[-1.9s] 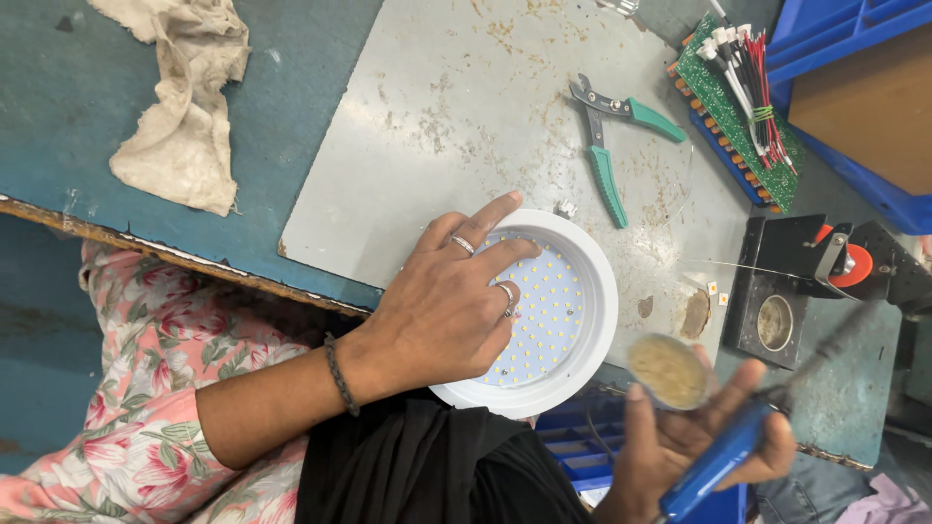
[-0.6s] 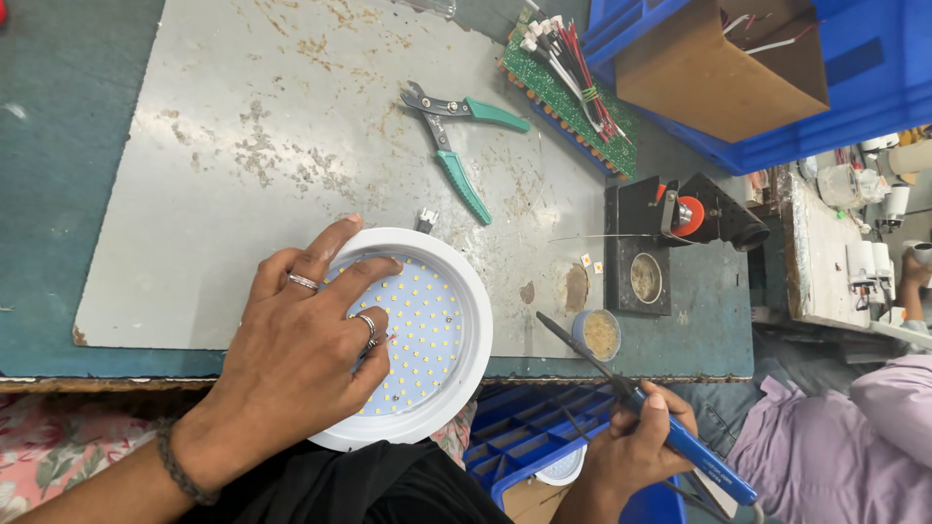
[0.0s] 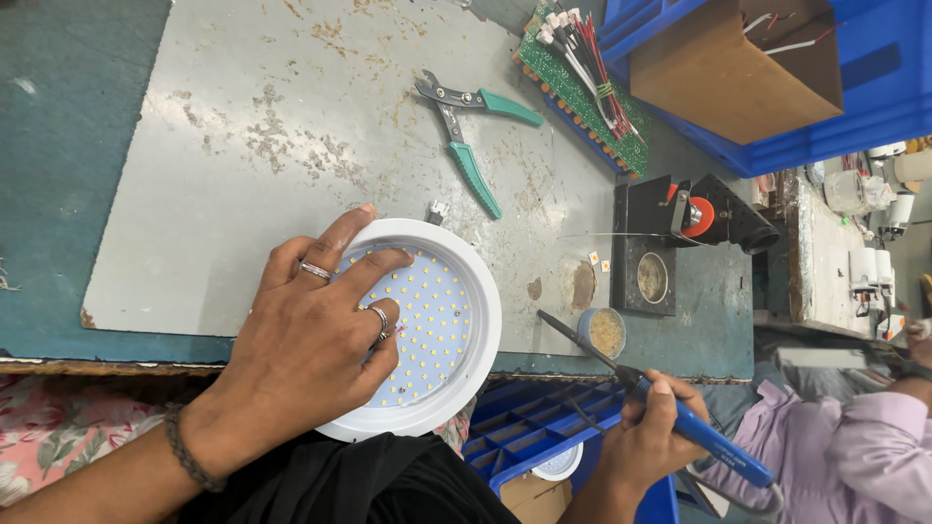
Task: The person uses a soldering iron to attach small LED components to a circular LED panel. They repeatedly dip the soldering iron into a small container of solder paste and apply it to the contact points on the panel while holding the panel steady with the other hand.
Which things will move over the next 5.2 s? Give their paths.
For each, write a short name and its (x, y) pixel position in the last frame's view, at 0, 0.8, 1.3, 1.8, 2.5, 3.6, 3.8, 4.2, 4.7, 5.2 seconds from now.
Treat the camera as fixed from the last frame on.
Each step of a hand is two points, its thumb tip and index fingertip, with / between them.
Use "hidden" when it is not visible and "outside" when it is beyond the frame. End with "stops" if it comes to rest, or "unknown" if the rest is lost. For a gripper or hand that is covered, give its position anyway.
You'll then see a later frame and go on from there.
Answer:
blue soldering iron: (658, 402) (665, 373) (686, 383) (645, 372) (592, 396) (578, 403) (587, 401) (594, 392) (579, 401) (585, 406)
right hand: (663, 384)/(655, 379) (666, 355)/(659, 350) (702, 376)/(687, 369) (671, 370)/(657, 368) (605, 383)/(608, 390) (596, 383)/(591, 397) (610, 386)/(604, 400) (603, 382)/(611, 383) (585, 389)/(579, 385) (604, 384)/(599, 403)

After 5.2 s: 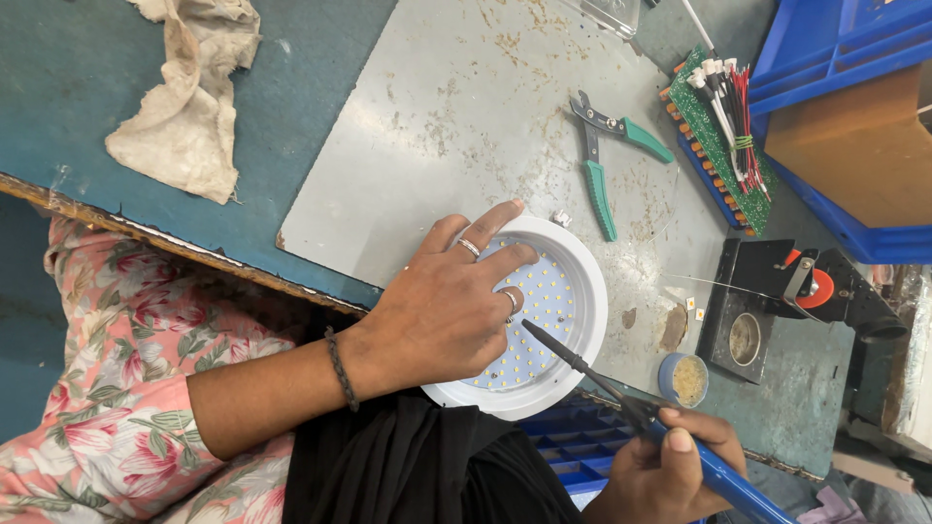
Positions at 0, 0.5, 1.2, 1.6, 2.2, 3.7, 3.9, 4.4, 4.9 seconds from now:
blue soldering iron: (661, 432) (692, 442) (627, 381) (633, 331) (644, 322) (657, 290) (660, 293) (661, 292) (719, 386)
round white LED panel: (508, 317) (505, 322) (503, 318) (509, 305) (522, 311) (526, 312) stops
left hand: (490, 326)/(491, 312) (520, 315)/(531, 269) (441, 327)/(420, 284) (502, 331)/(515, 306) (507, 304)/(504, 301) (527, 329)/(552, 322) (532, 332)/(548, 309) (527, 325)/(524, 317) (513, 319)/(509, 310)
right hand: (680, 419)/(682, 430) (729, 453)/(709, 454) (567, 389)/(621, 392) (553, 350)/(625, 332) (572, 348)/(639, 331) (593, 325)/(653, 286) (594, 327)/(654, 287) (595, 327)/(655, 286) (623, 364)/(711, 378)

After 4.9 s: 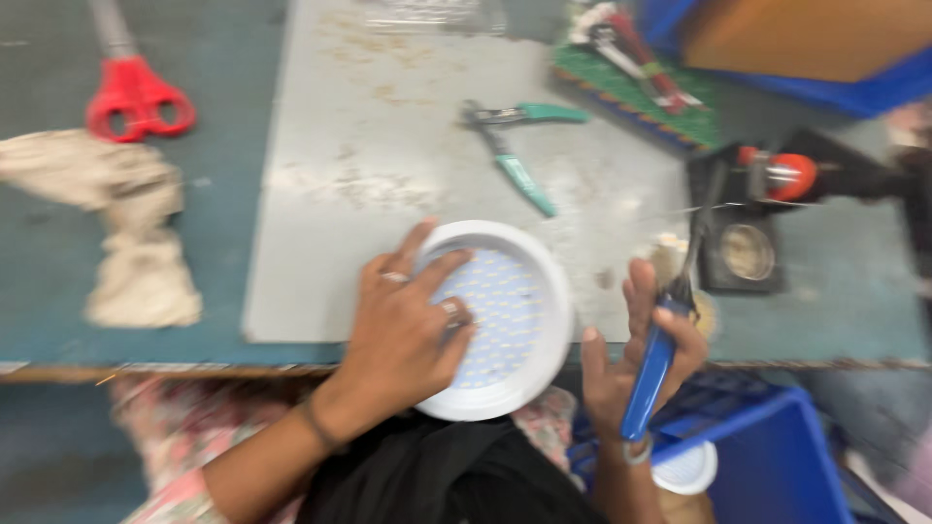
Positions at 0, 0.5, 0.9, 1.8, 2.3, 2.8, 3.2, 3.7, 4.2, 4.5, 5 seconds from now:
blue soldering iron: (673, 313) (752, 345) (691, 348) (576, 296) (593, 299) (756, 312) (758, 331) (736, 341) (719, 302) (703, 263) (707, 246)
small round tin of solder paste: (703, 314) (689, 320) (596, 345) (494, 323) (507, 320) (666, 289) (647, 294) stops
round white LED panel: (478, 320) (473, 323) (479, 317) (463, 309) (461, 311) (466, 307) (463, 311) (457, 317) stops
left hand: (462, 329)/(457, 322) (466, 327)/(463, 322) (464, 321)/(456, 318) (452, 317)/(454, 303) (453, 311)/(450, 305) (452, 312)/(447, 312) (450, 312)/(446, 310) (451, 316)/(446, 311) (450, 320)/(449, 311) stops
right hand: (588, 328)/(654, 310) (654, 331)/(745, 329) (574, 375)/(676, 345) (498, 363)/(550, 312) (516, 357)/(574, 305) (659, 304)/(745, 303) (705, 324)/(770, 322) (745, 330)/(741, 320) (716, 282)/(718, 276) (701, 244)/(698, 241) (702, 224)/(694, 225)

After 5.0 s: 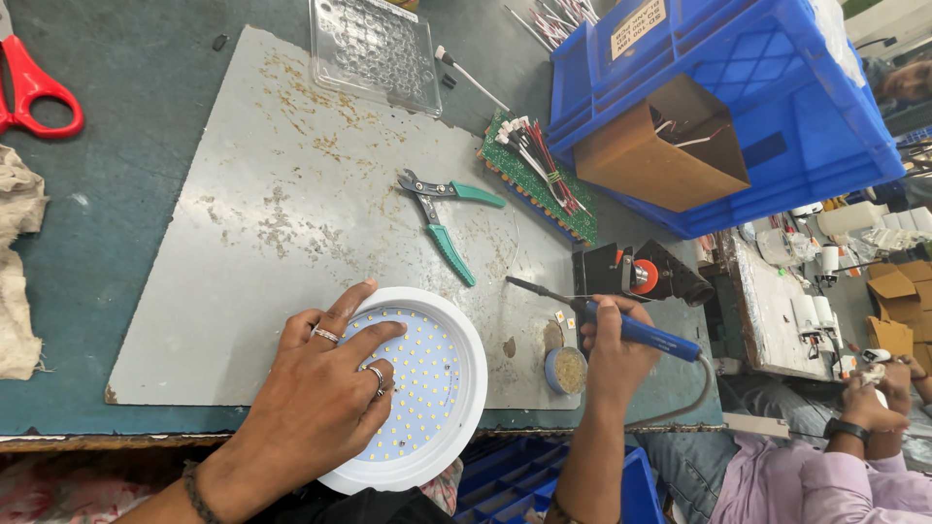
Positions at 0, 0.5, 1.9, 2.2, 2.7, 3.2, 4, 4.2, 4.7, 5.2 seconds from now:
blue soldering iron: (609, 320) (636, 372) (572, 427) (571, 430) (560, 444) (565, 435) (632, 397) (625, 351) (608, 326) (606, 323)
right hand: (607, 301)/(599, 300) (655, 362)/(635, 357) (588, 419)/(581, 407) (585, 421)/(578, 411) (580, 438)/(570, 432) (585, 429)/(575, 423) (660, 402)/(639, 395) (638, 337)/(629, 334) (618, 309)/(606, 310) (614, 308)/(602, 308)

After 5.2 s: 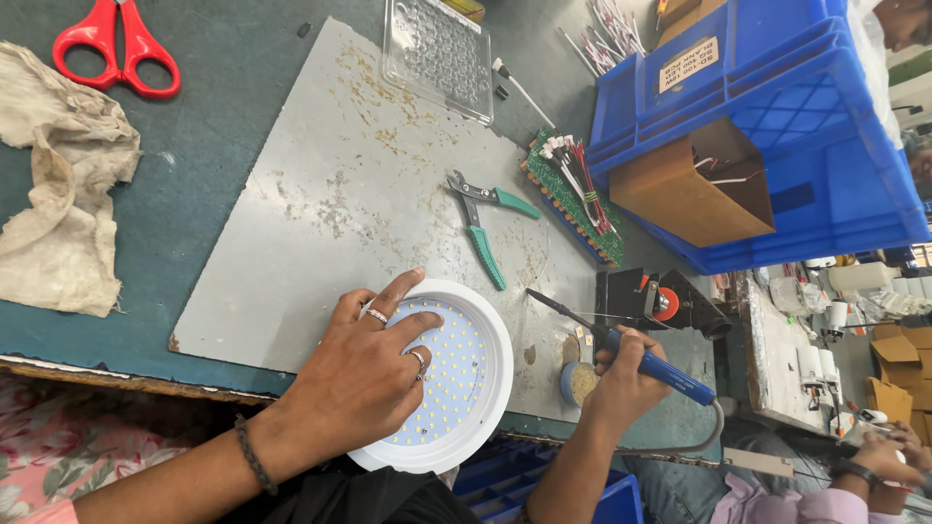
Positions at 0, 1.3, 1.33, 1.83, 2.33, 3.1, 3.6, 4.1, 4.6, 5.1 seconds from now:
blue soldering iron: (623, 346) (572, 437) (572, 437) (583, 441) (608, 423) (599, 384) (588, 343) (564, 382) (764, 459) (739, 366)
round white LED panel: (427, 376) (429, 366) (429, 367) (431, 364) (436, 368) (16, 65) hidden hidden hidden hidden
left hand: (414, 379)/(414, 360) (420, 368)/(417, 362) (420, 367)/(417, 362) (423, 363)/(422, 358) (424, 330)/(446, 297) outside unknown
right hand: (634, 333)/(621, 332) (591, 430)/(581, 419) (591, 430)/(579, 419) (605, 439)/(597, 427) (629, 451)/(624, 416) (589, 408)/(608, 387) (541, 363)/(559, 359) (556, 401)/(575, 396) (767, 452)/(772, 447) (750, 374)/(739, 371)

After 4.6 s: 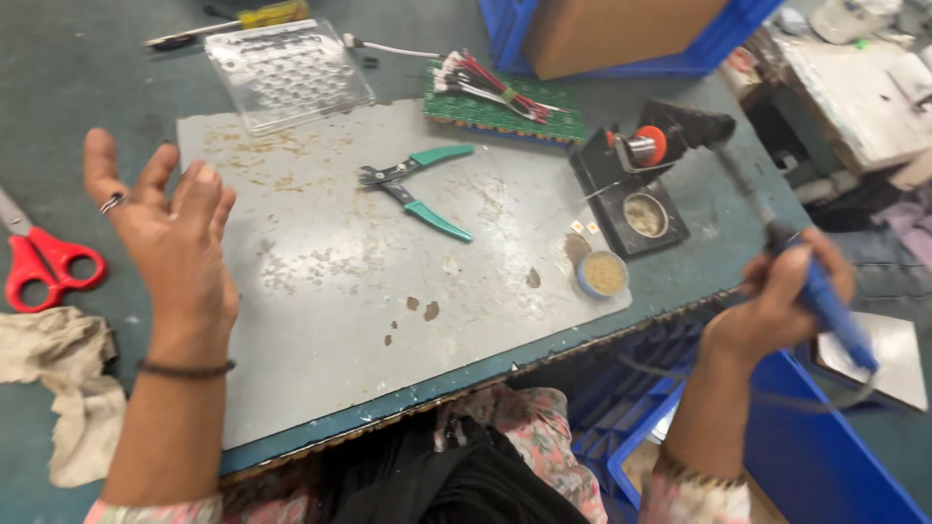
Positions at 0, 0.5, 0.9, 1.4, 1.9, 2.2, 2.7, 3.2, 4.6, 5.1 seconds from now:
blue soldering iron: (794, 259) (752, 187) (696, 170) (696, 170) (696, 170) (696, 170) (696, 170) (696, 170) (696, 170) hidden
round white LED panel: outside outside outside outside outside outside outside (111, 71) (358, 326) (406, 341)
stack of round white LED panels: outside outside outside outside outside outside outside (243, 112) (197, 224) (197, 224)
left hand: (209, 188)/(101, 146) (280, 183)/(214, 131) (292, 178)/(271, 171) (276, 162)/(262, 156) (291, 195)/(270, 151) (289, 200)/(284, 180) (304, 201)/(307, 209) (442, 293)/(437, 289) (358, 368)/(370, 362) (355, 342)/(376, 324)
right hand: (792, 251)/(802, 242) (781, 179)/(771, 183) (732, 233)/(737, 220) (585, 172)/(616, 117) outside outside outside (276, 23)/(282, 19) (452, 341)/(470, 275) (470, 355)/(482, 292)

